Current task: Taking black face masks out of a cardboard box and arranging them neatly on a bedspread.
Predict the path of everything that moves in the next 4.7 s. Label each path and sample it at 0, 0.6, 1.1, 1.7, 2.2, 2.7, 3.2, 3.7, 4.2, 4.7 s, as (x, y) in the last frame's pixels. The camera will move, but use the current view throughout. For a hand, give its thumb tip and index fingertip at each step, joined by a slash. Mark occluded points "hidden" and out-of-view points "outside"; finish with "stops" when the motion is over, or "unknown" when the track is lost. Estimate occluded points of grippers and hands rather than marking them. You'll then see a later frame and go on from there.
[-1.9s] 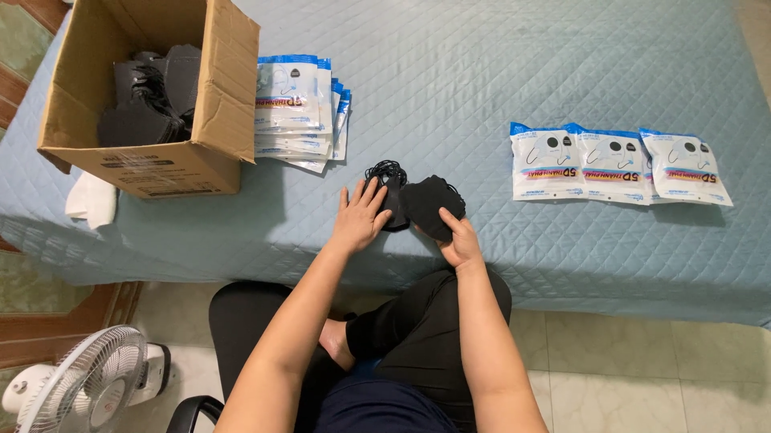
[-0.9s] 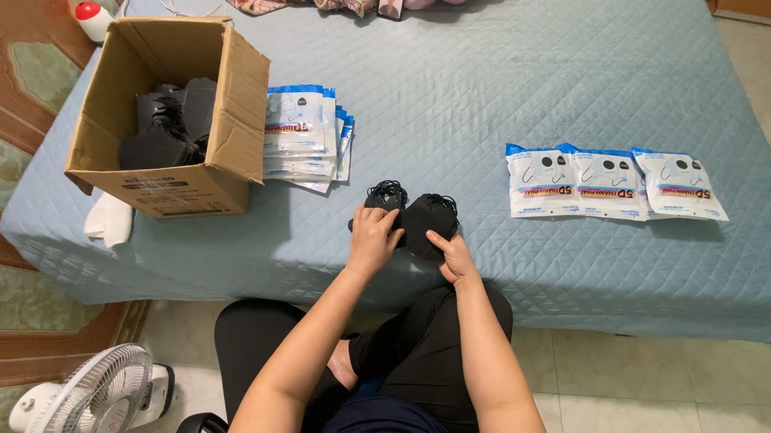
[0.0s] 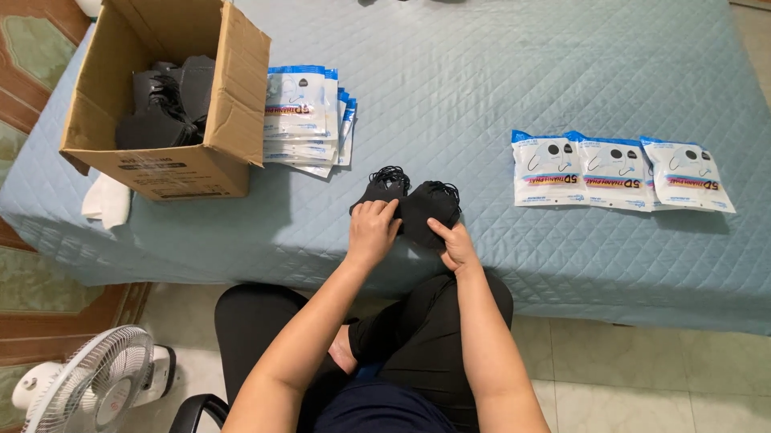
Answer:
bunch of black face masks: (429, 213) (428, 215) (448, 207) (445, 206) (444, 207) (442, 207) (429, 212) (420, 217) (427, 213) (425, 213)
black face mask: hidden (419, 214) (410, 194) (386, 207) stops
left hand: (399, 220)/(397, 202) (398, 220)/(400, 211) (376, 197)/(381, 186) (357, 207)/(359, 197) (362, 209)/(355, 194) (398, 227)/(391, 201) (388, 238)/(367, 187) (386, 233)/(364, 186) (389, 236)/(363, 186) (394, 216)/(381, 186)
right hand: (428, 221)/(432, 206) (427, 221)/(430, 206) (445, 210)/(442, 206) (452, 209)/(450, 204) (449, 211)/(449, 205) (450, 211)/(448, 204) (435, 217)/(435, 206) (426, 221)/(428, 209) (437, 215)/(436, 206) (440, 213)/(434, 206)

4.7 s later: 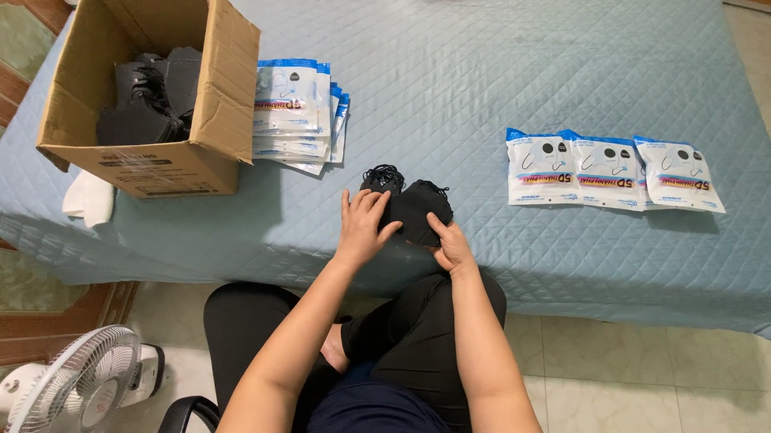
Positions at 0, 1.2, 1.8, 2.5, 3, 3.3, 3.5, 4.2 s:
bunch of black face masks: (420, 212) (439, 203) (433, 204) (428, 208) (427, 209) (426, 209) (417, 213) (411, 217)
left hand: (389, 215)/(376, 185) (352, 206)/(354, 195) (352, 208)/(350, 197) (389, 224)/(387, 200) (352, 203)/(347, 182) (360, 215)/(343, 184) (373, 233)/(350, 183) (369, 233)/(352, 187)
right hand: (436, 212)/(430, 205) (454, 202)/(444, 204) (447, 203)/(438, 205) (449, 204)/(434, 203) (445, 206)/(434, 203) (445, 207)/(433, 202) (436, 210)/(424, 206) (428, 211)/(418, 207)

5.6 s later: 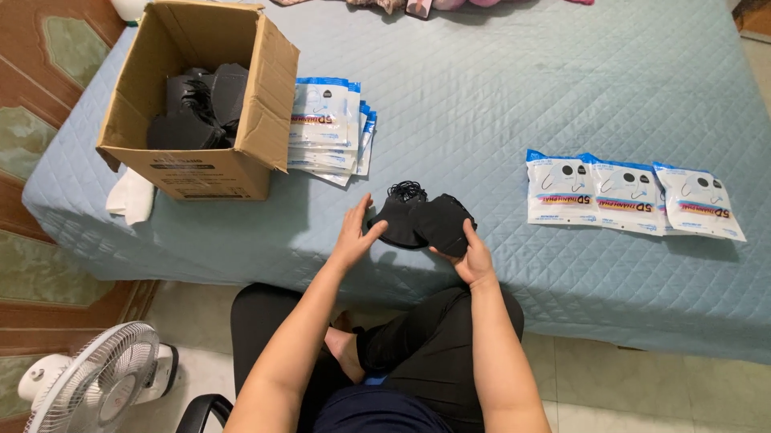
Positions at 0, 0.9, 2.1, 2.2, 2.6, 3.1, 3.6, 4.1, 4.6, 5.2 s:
bunch of black face masks: (441, 224) (437, 228) (458, 216) (458, 216) (451, 219) (443, 225) (444, 224) (470, 215) (460, 215) (456, 216)
black face mask: hidden (442, 229) (418, 214) (418, 214) (418, 214) (418, 214) (418, 214) hidden hidden hidden
black face mask: hidden hidden hidden hidden hidden hidden (450, 221) (421, 207) (410, 218) (416, 213)
left hand: (386, 224)/(369, 195) (411, 225)/(412, 222) (403, 227)/(404, 206) (416, 238)/(415, 213) (420, 242)/(416, 217) (420, 218)/(414, 195) (423, 223)/(425, 218) (385, 208)/(388, 201) (374, 219)/(377, 210) (406, 243)/(411, 223)
right hand: (467, 217)/(448, 216) (449, 225)/(440, 222) (477, 217)/(465, 218) (476, 216)/(463, 217) (481, 212)/(462, 213) (462, 220)/(446, 224) (460, 221)/(447, 223) (492, 216)/(483, 211) (486, 217)/(474, 212) (482, 218)/(470, 212)

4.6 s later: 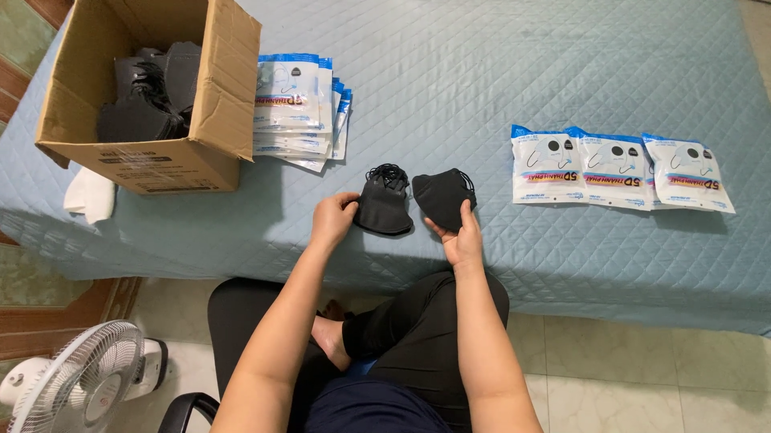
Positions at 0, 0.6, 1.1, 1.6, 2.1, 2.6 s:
bunch of black face masks: (442, 198) (438, 199) (429, 202) (426, 205) (426, 204) (453, 198)
black face mask: hidden hidden hidden hidden (418, 207) (385, 203)
left hand: (353, 206)/(356, 197) (387, 230)/(390, 209) (388, 218)/(388, 200) (398, 210)/(393, 188) (390, 207)/(393, 203) (359, 205)/(363, 198)
right hand: (469, 199)/(457, 194) (465, 201)/(453, 195) (460, 202)/(441, 197) (448, 205)/(433, 199) (450, 204)/(437, 198) (476, 200)/(467, 193)

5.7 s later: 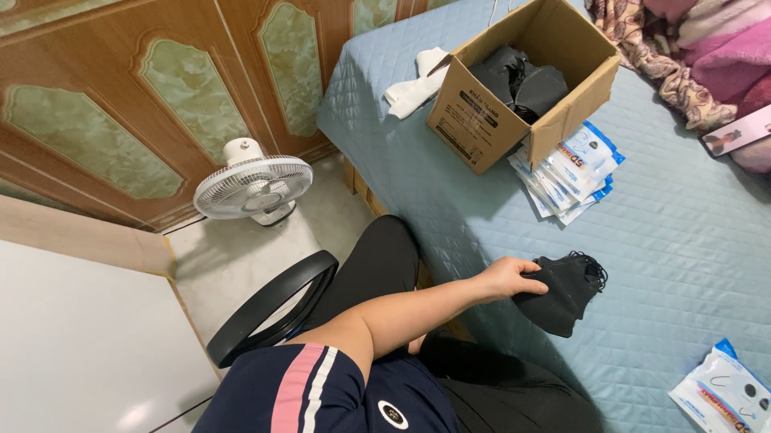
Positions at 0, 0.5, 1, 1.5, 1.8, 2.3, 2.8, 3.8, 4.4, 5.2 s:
bunch of black face masks: (552, 292) (549, 293) (549, 289) (567, 315) (583, 318) (572, 313) (618, 344) (586, 322) (589, 324) (568, 319)
black face mask: hidden hidden hidden hidden hidden (613, 318) (596, 292) stops
left hand: (548, 292)/(545, 280) (544, 292)/(541, 278) (552, 283)/(553, 269) (572, 308)/(577, 280) (571, 295)/(574, 272) (553, 291)/(565, 280) (538, 261)/(546, 257) (518, 303)/(553, 254) (539, 311)/(568, 256) (553, 286)/(559, 283)

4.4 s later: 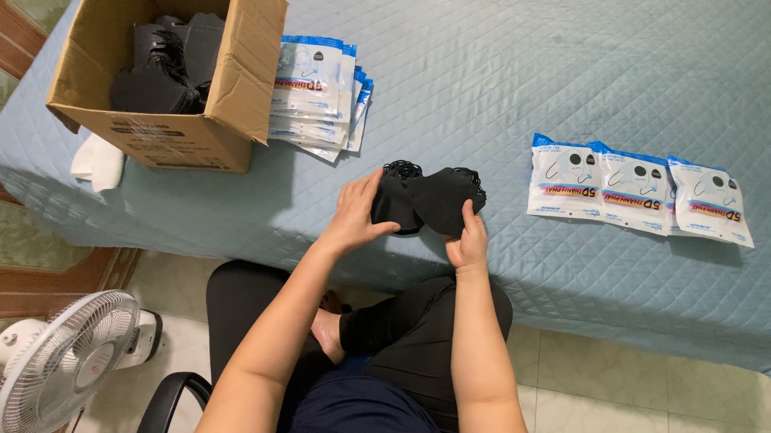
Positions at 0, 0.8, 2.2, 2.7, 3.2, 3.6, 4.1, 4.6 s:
bunch of black face masks: (443, 201) (431, 208) (437, 205) (431, 205) (430, 207) (432, 207) (459, 199) (464, 199)
black face mask: hidden (428, 213) (407, 200) (407, 200) (407, 200) (407, 200) (407, 200) hidden
black face mask: hidden hidden hidden hidden (425, 208) (424, 208) (412, 180) (394, 201)
left hand: (399, 230)/(380, 167) (389, 203)/(393, 195) (392, 199)/(386, 177) (399, 209)/(400, 193) (400, 209)/(400, 196) (403, 212)/(402, 206) (386, 179)/(387, 167) (372, 199)/(373, 186)
right hand: (470, 200)/(458, 191) (457, 204)/(447, 195) (466, 203)/(448, 196) (454, 206)/(443, 196) (454, 204)/(441, 196) (453, 205)/(442, 196) (475, 203)/(471, 196) (485, 201)/(483, 196)

